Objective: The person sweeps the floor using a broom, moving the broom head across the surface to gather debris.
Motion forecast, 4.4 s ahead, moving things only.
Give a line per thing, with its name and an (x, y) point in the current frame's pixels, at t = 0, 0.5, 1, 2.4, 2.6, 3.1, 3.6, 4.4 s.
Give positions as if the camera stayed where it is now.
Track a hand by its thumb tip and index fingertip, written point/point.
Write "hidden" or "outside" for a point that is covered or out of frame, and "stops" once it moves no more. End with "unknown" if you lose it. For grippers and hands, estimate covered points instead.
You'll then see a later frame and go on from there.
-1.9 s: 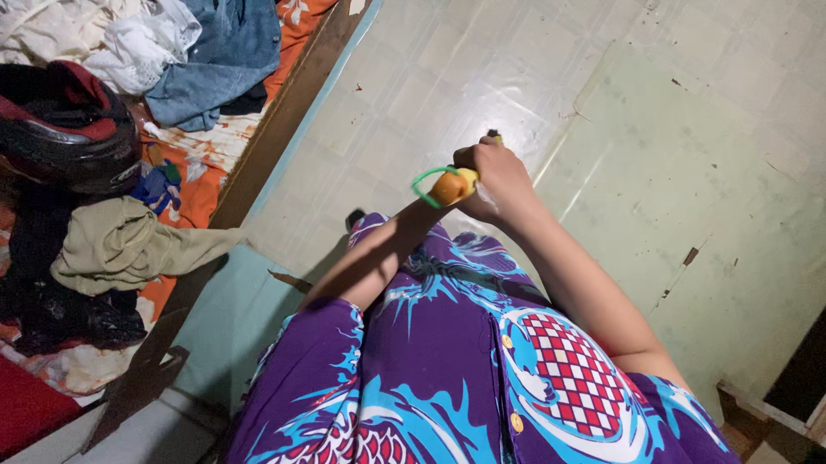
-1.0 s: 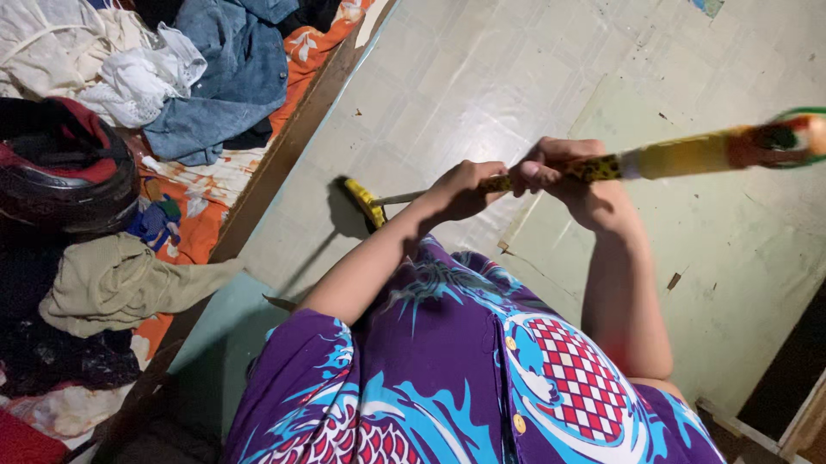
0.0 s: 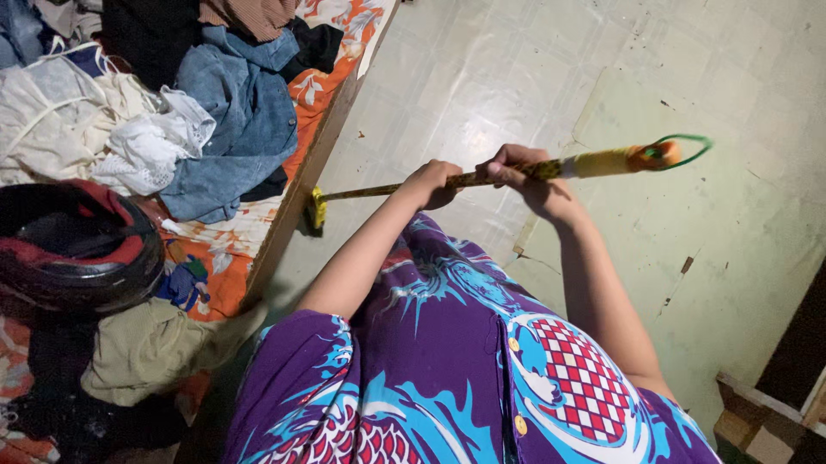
yellow broom with green hanging loop: (467, 179) (505, 166) (522, 167) (648, 97) (720, 67) (617, 57) outside outside
left hand: (459, 184)/(456, 186) (510, 171)/(517, 166) (544, 176)/(540, 172) (641, 111)/(642, 104) (690, 84)/(693, 75) (577, 77)/(583, 71) outside/(686, 3) outside
right hand: (489, 166)/(495, 176) (522, 150)/(529, 160) (535, 155)/(543, 165) (673, 72)/(673, 63) (735, 40)/(743, 47) (677, 27)/(670, 39) outside outside

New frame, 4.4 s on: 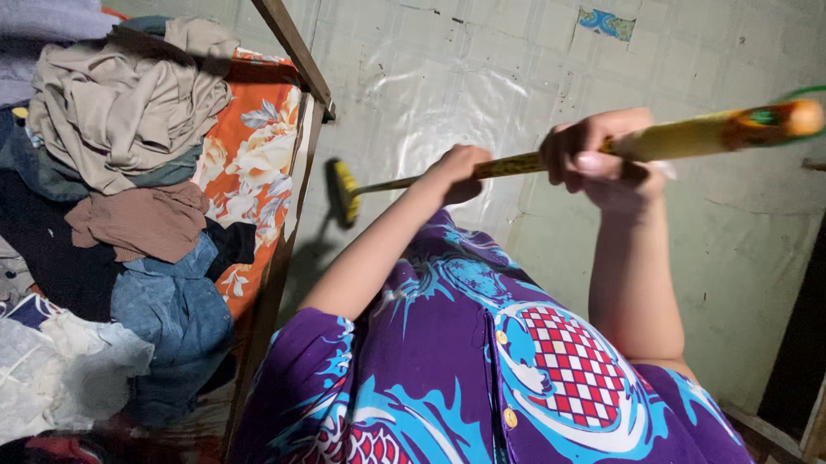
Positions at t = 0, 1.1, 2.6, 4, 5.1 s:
yellow broom with green hanging loop: (506, 166) (573, 173) (707, 223) (650, 342) (550, 426)
left hand: (477, 175)/(483, 172) (538, 176)/(547, 168) (677, 216)/(693, 205) (636, 314)/(646, 301) (508, 398)/(516, 387)
right hand: (582, 164)/(590, 173) (676, 166)/(698, 207) (746, 239)/(753, 256) (684, 439)/(728, 423) outside

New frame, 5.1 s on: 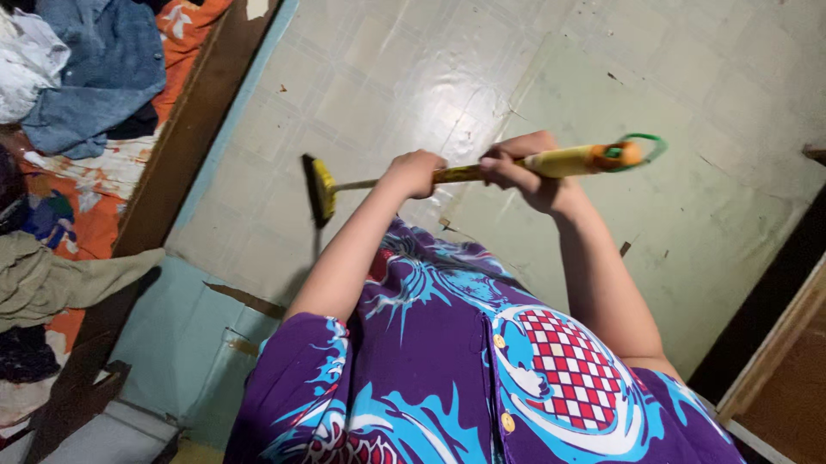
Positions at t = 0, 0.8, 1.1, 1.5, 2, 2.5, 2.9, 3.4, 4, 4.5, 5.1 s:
yellow broom with green hanging loop: (458, 174) (588, 223) (520, 246) (420, 276) (479, 288) (526, 282) (503, 261) (554, 242) (572, 181) (719, 97) (486, 6)
left hand: (428, 182)/(440, 177) (558, 208)/(568, 190) (493, 242)/(488, 222) (402, 286)/(400, 260) (492, 270)/(499, 256) (530, 253)/(529, 244) (469, 259)/(468, 242) (537, 236)/(539, 217) (552, 192)/(548, 145) (634, 148)/(640, 100) (469, 47)/(460, 42)
right hand: (487, 162)/(500, 182) (636, 265)/(660, 273) (590, 256)/(600, 275) (445, 293)/(464, 298) (480, 337)/(484, 333) (512, 336)/(518, 323) (592, 293)/(583, 292) (612, 266)/(634, 283) (535, 226)/(536, 212) (768, 43)/outside outside

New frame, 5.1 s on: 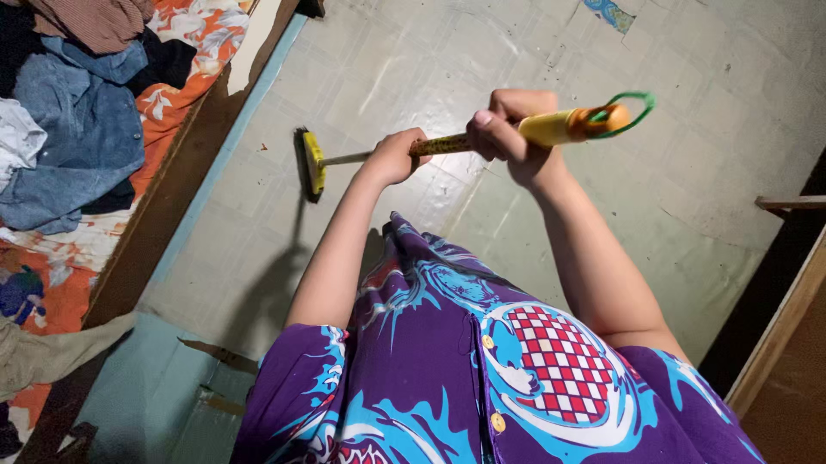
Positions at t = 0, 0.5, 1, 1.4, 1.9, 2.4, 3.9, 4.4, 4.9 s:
yellow broom with green hanging loop: (441, 144) (451, 137) (519, 102) outside outside outside outside outside outside
left hand: (432, 158)/(424, 151) (488, 157)/(486, 149) (476, 133)/(478, 118) (557, 65)/(559, 10) (487, 16)/outside (552, 9)/(558, 7) outside outside outside
right hand: (480, 111)/(511, 139) (432, 132)/(448, 132) (460, 100)/(458, 92) outside outside outside outside outside outside

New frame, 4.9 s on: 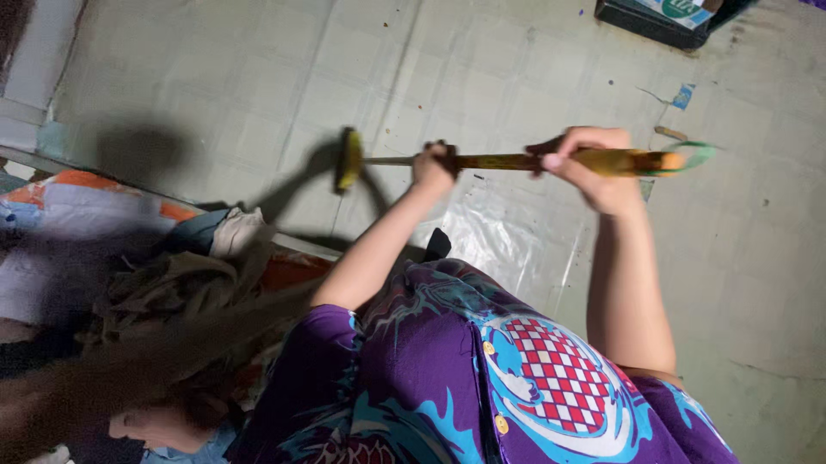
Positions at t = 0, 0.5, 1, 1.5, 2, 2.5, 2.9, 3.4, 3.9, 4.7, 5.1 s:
yellow broom with green hanging loop: (484, 161) (482, 141) (512, 98) (484, 60) (415, 95) (439, 104) (386, 101) (282, 69) outside outside outside
left hand: (457, 159)/(452, 157) (474, 159)/(456, 159) (523, 139)/(521, 136) (467, 92)/(463, 96) (398, 114)/(403, 111) (450, 140)/(445, 141) (424, 150)/(427, 147) (345, 123)/(362, 107) (248, 26)/(256, 20) outside outside
right hand: (547, 161)/(562, 170) (528, 127)/(528, 128) (490, 67)/(507, 61) outside/(602, 28) (473, 69)/(471, 82) (446, 22)/(431, 62) (297, 27)/(307, 58) outside/(179, 40) outside outside outside

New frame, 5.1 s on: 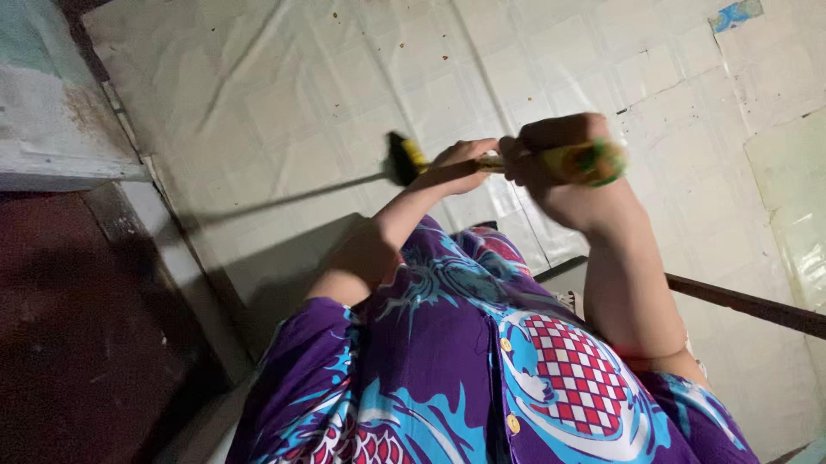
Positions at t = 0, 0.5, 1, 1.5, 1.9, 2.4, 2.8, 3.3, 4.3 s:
yellow broom with green hanging loop: (489, 164) (531, 118) (480, 77) (566, 48) (533, 32) outside outside outside outside
left hand: (494, 165)/(495, 155) (542, 127)/(543, 124) (476, 105)/(454, 110) (548, 85)/(534, 93) (563, 60)/(549, 72) (437, 2)/(427, 14) (274, 7)/(271, 10) (267, 8)/(266, 10) outside
right hand: (507, 145)/(513, 167) (536, 148)/(545, 106) outside/(598, 3) outside outside outside outside outside outside

